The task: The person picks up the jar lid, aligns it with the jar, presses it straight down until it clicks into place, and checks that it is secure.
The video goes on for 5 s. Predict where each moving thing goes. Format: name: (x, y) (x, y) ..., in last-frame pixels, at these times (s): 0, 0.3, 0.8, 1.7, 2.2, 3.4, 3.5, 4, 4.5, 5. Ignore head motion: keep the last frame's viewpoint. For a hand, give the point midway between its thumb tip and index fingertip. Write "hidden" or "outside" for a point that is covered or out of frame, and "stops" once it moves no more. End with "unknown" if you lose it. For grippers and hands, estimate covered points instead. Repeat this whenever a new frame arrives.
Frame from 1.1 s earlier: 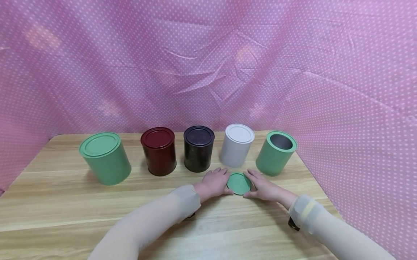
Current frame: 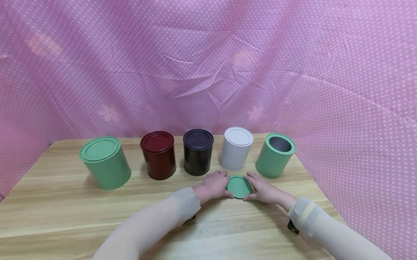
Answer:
small round green jar lid: (239, 187) (240, 185) (242, 181) (249, 171) (257, 165) (278, 148) (279, 147) (282, 145) (284, 141) (283, 140)
left hand: (230, 187) (230, 186) (235, 183) (239, 168) (246, 162) (264, 146) (265, 145) (269, 142) (272, 138) (272, 138)
right hand: (240, 186) (242, 184) (244, 181) (251, 172) (260, 165) (281, 149) (283, 148) (285, 145) (287, 140) (286, 140)

